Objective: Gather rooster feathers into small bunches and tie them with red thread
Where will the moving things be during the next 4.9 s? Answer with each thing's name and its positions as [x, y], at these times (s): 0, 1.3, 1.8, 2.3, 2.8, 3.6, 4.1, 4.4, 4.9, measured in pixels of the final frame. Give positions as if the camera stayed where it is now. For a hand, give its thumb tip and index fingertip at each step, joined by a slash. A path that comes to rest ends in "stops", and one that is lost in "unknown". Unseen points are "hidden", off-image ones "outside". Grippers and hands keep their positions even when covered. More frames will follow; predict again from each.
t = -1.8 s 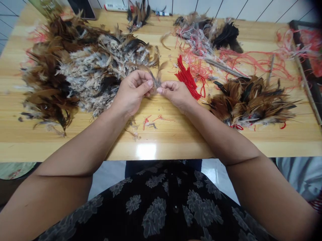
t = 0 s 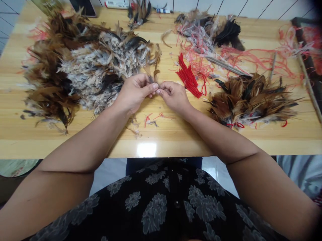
small bunch of brown feathers: [154, 76] [149, 72] [154, 75] [159, 73] [161, 70] [160, 72] [164, 70] [162, 72] [161, 76]
left hand: [167, 82]/[151, 86] [160, 77]/[148, 83] [166, 84]/[152, 87] [140, 69]/[127, 60] [127, 69]/[118, 71] [154, 74]/[153, 75] [159, 77]/[157, 71] [159, 83]/[148, 67] [165, 85]/[150, 67]
right hand: [152, 90]/[156, 95] [144, 87]/[155, 92] [144, 91]/[158, 94] [147, 82]/[163, 91] [146, 79]/[164, 89] [146, 80]/[162, 91] [147, 74]/[162, 88] [144, 77]/[163, 90] [141, 86]/[161, 94]

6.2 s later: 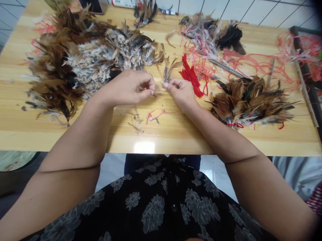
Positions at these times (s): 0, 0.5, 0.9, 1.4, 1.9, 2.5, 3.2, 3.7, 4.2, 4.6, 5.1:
small bunch of brown feathers: [168, 72] [163, 76] [159, 80] [170, 68] [177, 64] [170, 67] [171, 67] [171, 68] [171, 70] [169, 70] [166, 67]
left hand: [148, 93]/[150, 93] [150, 89]/[147, 87] [149, 91]/[149, 88] [161, 85]/[157, 79] [169, 72]/[161, 71] [172, 69]/[159, 69] [174, 69]/[159, 67] [174, 73]/[160, 67] [178, 83]/[167, 81] [175, 84]/[164, 82] [176, 82]/[162, 81]
right hand: [151, 81]/[169, 90] [149, 86]/[166, 94] [153, 94]/[164, 96] [153, 73]/[169, 86] [157, 64]/[175, 80] [154, 73]/[171, 86] [157, 73]/[174, 84] [154, 77]/[171, 87] [172, 85]/[175, 86] [169, 86]/[169, 90] [162, 84]/[164, 87]

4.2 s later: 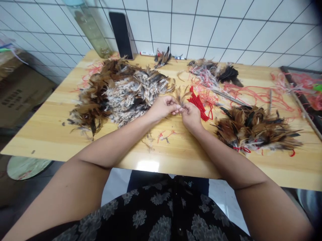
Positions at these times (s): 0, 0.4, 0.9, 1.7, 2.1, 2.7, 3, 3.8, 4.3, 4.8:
left hand: [185, 108]/[176, 107] [183, 109]/[174, 108] [185, 108]/[172, 106] [163, 85]/[156, 85] [154, 86]/[146, 86] [165, 94]/[164, 95] [172, 106]/[170, 105] [176, 104]/[172, 109] [157, 84]/[157, 81] [163, 93]/[152, 85]
right hand: [180, 109]/[183, 111] [178, 110]/[177, 113] [172, 109]/[174, 111] [176, 108]/[180, 113] [176, 104]/[183, 109] [176, 103]/[183, 109] [172, 101]/[182, 109] [167, 106]/[178, 113] [172, 106]/[179, 111] [173, 105]/[179, 110]

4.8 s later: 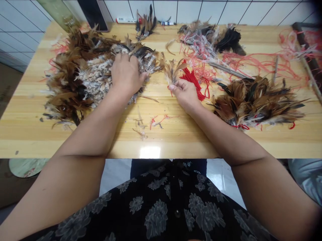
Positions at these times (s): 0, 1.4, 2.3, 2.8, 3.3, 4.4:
left hand: [151, 71]/[138, 63] [148, 81]/[145, 83] [156, 76]/[157, 81] [150, 74]/[144, 76] [176, 83]/[165, 83] [155, 94]/[154, 91]
right hand: [166, 86]/[173, 91] [163, 83]/[173, 90] [164, 82]/[172, 89] [163, 81]/[172, 89] [158, 83]/[173, 91] [163, 77]/[173, 88]

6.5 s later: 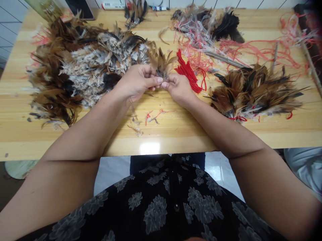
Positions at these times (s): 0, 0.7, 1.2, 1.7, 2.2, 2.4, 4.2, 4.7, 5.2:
small bunch of brown feathers: [162, 67] [155, 66] [172, 53] [172, 52] [172, 51] [167, 57] hidden [166, 62] [164, 64]
short red thread scrap: [167, 85] [167, 85] [167, 85] [167, 85] [162, 81] [163, 84] [164, 92] stops
left hand: [170, 81]/[152, 79] [168, 84]/[156, 75] [165, 75]/[155, 73] [165, 76]/[163, 77] [161, 66]/[149, 66] [161, 73]/[150, 72] [155, 85]/[144, 86] [161, 77]/[150, 76] [164, 78]/[149, 79]
right hand: [149, 83]/[163, 87] [150, 84]/[161, 88] [161, 66]/[169, 77] unknown

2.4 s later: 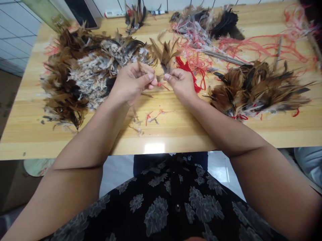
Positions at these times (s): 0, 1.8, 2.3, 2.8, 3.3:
small bunch of brown feathers: [166, 59] hidden [165, 63] [162, 66] [159, 68]
short red thread scrap: [160, 85] [161, 93] stops
left hand: [159, 74]/[149, 74] [155, 87]/[145, 88] [160, 78]/[149, 78] [162, 80]/[148, 81] [164, 82]/[149, 82]

